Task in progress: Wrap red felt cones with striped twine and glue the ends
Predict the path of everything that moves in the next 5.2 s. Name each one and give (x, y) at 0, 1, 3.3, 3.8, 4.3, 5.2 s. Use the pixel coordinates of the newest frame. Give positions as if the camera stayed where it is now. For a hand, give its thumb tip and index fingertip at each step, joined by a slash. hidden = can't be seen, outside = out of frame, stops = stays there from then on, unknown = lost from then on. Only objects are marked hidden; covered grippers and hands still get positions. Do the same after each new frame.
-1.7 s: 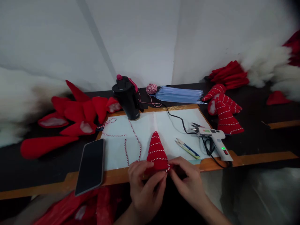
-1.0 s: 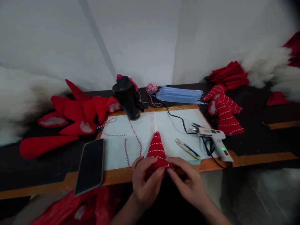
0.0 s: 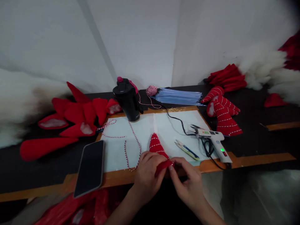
twine-wrapped red felt cone: (157, 151) (156, 151) (202, 117) stops
red felt cone: (79, 131) (79, 131) (79, 131) (77, 137) (132, 159) (144, 161)
white hot glue gun: (214, 140) (214, 140) (214, 140) (207, 146) (196, 156) (183, 152)
left hand: (163, 164)/(167, 162) (158, 169)/(162, 166) (36, 154)/(45, 143) (67, 124)/(68, 129) (124, 143)/(118, 137) (141, 148)/(138, 143)

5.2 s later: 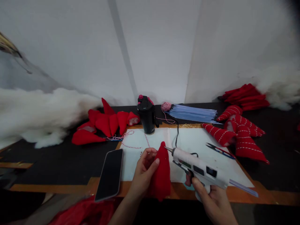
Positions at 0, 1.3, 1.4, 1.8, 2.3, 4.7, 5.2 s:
red felt cone: (161, 173) (170, 166) (166, 169) (158, 174) (161, 169) (155, 186) (165, 185)
white hot glue gun: (201, 170) (221, 168) (222, 170) (211, 176) (203, 174) (221, 157) (221, 157)
red and white striped twine: (148, 142) (148, 142) (148, 142) (148, 142) (148, 142) (199, 175) (183, 148)
left hand: (160, 159)/(157, 154) (173, 169)/(165, 162) (164, 166)/(160, 159) (153, 171)/(155, 160) (162, 173)/(154, 164) (155, 186)/(153, 167) (168, 185)/(166, 171)
right hand: (191, 180)/(188, 180) (208, 173)/(202, 174) (209, 176)/(203, 175) (197, 185)/(192, 177) (191, 186)/(189, 172) (226, 169)/(216, 166) (185, 146)/(185, 150)

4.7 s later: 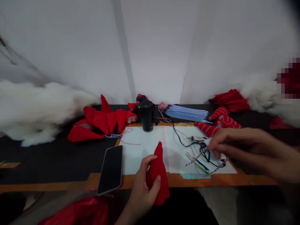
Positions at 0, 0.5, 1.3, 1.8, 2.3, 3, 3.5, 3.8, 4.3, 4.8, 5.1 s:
red felt cone: (158, 174) (167, 173) (165, 174) (164, 175) (160, 175) (158, 178) (158, 177) (159, 174) (161, 171) (163, 172) (164, 175)
red and white striped twine: (199, 156) (186, 139) (166, 136) (158, 138) (158, 140) (166, 145) (166, 152) (164, 156) (165, 165) (171, 167) (171, 170)
left hand: (158, 175)/(156, 159) (169, 174)/(167, 161) (163, 173)/(167, 156) (162, 175)/(166, 157) (157, 172)/(153, 155) (154, 169)/(143, 151) (154, 166)/(144, 150) (159, 165)/(144, 153) (160, 163)/(154, 162) (164, 169)/(160, 155) (164, 169)/(160, 150)
right hand: (219, 149)/(212, 150) (185, 138)/(185, 141) (163, 131)/(162, 132) (155, 133)/(155, 134) (158, 137)/(159, 140) (173, 148)/(173, 152) (172, 162)/(170, 167) (167, 168)/(168, 175) (164, 176)/(170, 176) (166, 150)/(168, 146) (170, 154)/(168, 150)

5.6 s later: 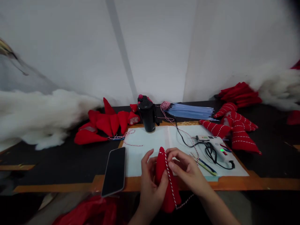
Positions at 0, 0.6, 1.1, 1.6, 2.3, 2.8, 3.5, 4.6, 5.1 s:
red felt cone: (166, 179) (171, 160) (176, 165) (177, 169) (178, 174) (172, 174) (174, 174) (179, 177) (177, 177)
red and white striped twine: (169, 175) (163, 164) (160, 155) (165, 152) (163, 156) (165, 156) stops
left hand: (165, 170)/(154, 153) (164, 161)/(162, 158) (161, 158)/(158, 150) (168, 163)/(161, 141) (162, 160)/(165, 157) (164, 160)/(166, 159) (165, 149)/(154, 142) (165, 162)/(166, 167) (165, 160)/(166, 165)
right hand: (170, 164)/(170, 164) (171, 167)/(172, 150) (174, 166)/(176, 152) (174, 172)/(174, 158) (180, 173)/(174, 158) (173, 177)/(169, 158) (175, 178)/(171, 164) (182, 174)/(179, 160) (181, 173)/(177, 160)

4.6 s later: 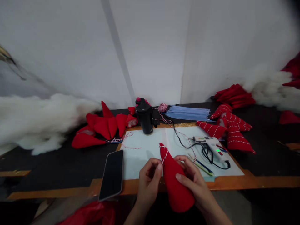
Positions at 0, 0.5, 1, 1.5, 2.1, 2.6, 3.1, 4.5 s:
red felt cone: (174, 178) (173, 178) (170, 177) (175, 181) (176, 178) (176, 177) (181, 174) (185, 175)
red and white striped twine: (164, 159) (163, 158) (163, 158) (163, 159) (167, 162) (170, 164) (174, 166) (175, 169)
left hand: (161, 163)/(162, 169) (161, 162)/(163, 167) (160, 161)/(161, 168) (160, 161)/(162, 171) (165, 164)/(166, 173) (168, 166)/(169, 175) (170, 167)/(170, 177) (167, 172)/(167, 181)
right hand: (177, 174)/(175, 162) (176, 173)/(173, 161) (174, 172)/(170, 163) (177, 174)/(174, 162) (179, 169)/(175, 162) (181, 170)/(176, 161) (185, 169)/(182, 160) (189, 173)/(186, 161)

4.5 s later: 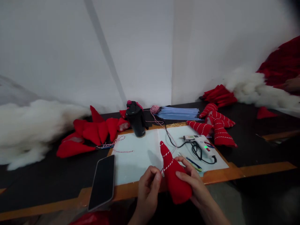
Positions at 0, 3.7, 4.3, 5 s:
red felt cone: (174, 174) (187, 163) (180, 164) hidden
red and white striped twine: (165, 169) (182, 164) (172, 170) hidden
red felt cone with white stuffing: hidden (203, 116) (203, 116) (190, 118)
left hand: (158, 173)/(158, 182) (182, 172)/(176, 167) (177, 169)/(169, 163) unknown
right hand: (178, 172)/(176, 160) (186, 170)/(184, 151) (179, 167)/(175, 154) (191, 116)/(190, 113)

